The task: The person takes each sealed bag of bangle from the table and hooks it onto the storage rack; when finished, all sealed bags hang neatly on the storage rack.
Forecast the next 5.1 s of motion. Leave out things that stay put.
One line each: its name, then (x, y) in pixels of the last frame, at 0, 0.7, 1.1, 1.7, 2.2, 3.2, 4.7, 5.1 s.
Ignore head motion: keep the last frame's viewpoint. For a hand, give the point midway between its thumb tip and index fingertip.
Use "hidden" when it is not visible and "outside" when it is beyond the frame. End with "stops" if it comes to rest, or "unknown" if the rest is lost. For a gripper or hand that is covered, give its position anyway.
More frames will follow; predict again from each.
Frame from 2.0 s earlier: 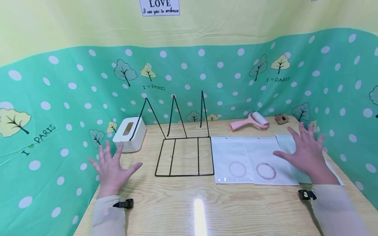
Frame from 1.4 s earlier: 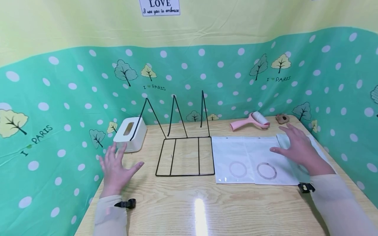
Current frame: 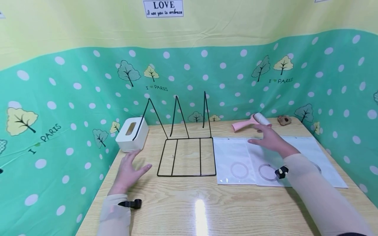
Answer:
white sealed bag with pale pink bangle: (234, 161) (234, 161) (234, 161) (234, 161) (234, 161) (232, 159) (237, 147) (238, 143)
left hand: (142, 158) (150, 164) (154, 168) (157, 172) stops
right hand: (249, 133) (244, 134) (239, 136) (237, 140) (237, 143) (235, 138) (252, 131) (254, 131)

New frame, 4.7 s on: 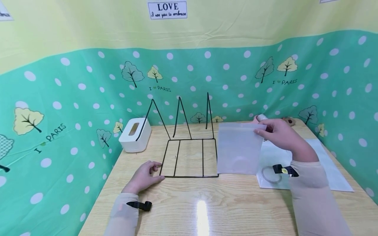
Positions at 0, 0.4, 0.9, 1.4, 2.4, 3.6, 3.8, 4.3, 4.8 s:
white sealed bag with pale pink bangle: (240, 148) (241, 144) (246, 145) (246, 149) (225, 157) (203, 160) (201, 161) (189, 161) (177, 162)
right hand: (256, 133) (257, 132) (264, 132) (265, 136) (243, 142) (222, 147) (219, 148) (206, 150) (191, 152)

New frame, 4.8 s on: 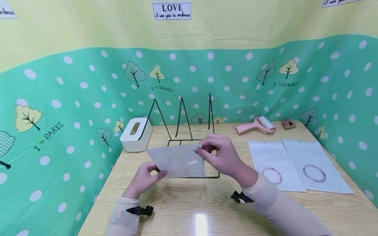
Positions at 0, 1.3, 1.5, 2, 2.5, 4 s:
white sealed bag with pale pink bangle: (178, 162) (158, 159) (157, 159) (152, 158) (148, 157) (149, 152)
left hand: (163, 172) (141, 164) (139, 164) (133, 163) (129, 162) (128, 159)
right hand: (194, 152) (176, 150) (174, 149) (169, 149) (165, 148) (163, 141)

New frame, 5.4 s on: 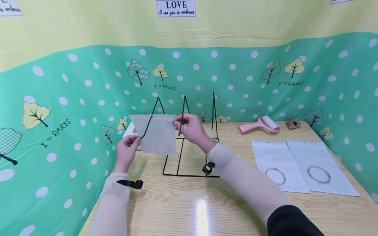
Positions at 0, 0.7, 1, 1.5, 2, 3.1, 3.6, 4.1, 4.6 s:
white sealed bag with pale pink bangle: (156, 134) (157, 126) stops
left hand: (136, 138) (139, 130) (139, 129) (139, 130) (139, 130) (143, 144) (154, 153) (161, 161) (164, 167)
right hand: (171, 122) (171, 115) (172, 114) (172, 115) (173, 116) (196, 126) (223, 126) (241, 123) (261, 116)

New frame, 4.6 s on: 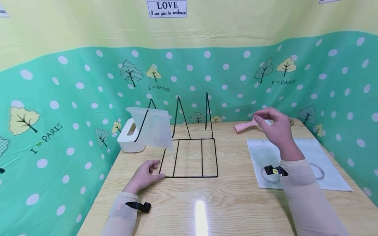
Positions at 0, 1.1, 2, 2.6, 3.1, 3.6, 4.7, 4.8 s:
right hand: (255, 115) (270, 114) (270, 132) (271, 140) (270, 141) (270, 142) (268, 134) (269, 134)

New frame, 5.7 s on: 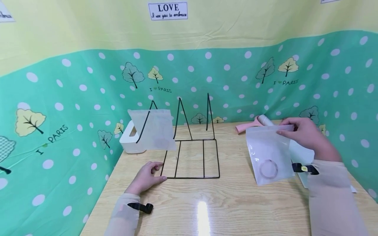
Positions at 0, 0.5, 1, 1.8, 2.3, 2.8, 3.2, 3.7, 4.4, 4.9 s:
white sealed bag with brownish bangle: (269, 154) (270, 148) (269, 142) (265, 146) (255, 150) (245, 151) (237, 152) (228, 153) (213, 154) (202, 156)
right hand: (279, 130) (282, 128) (286, 125) (285, 130) (277, 131) (265, 132) (257, 134) (246, 135) (230, 137) (219, 140)

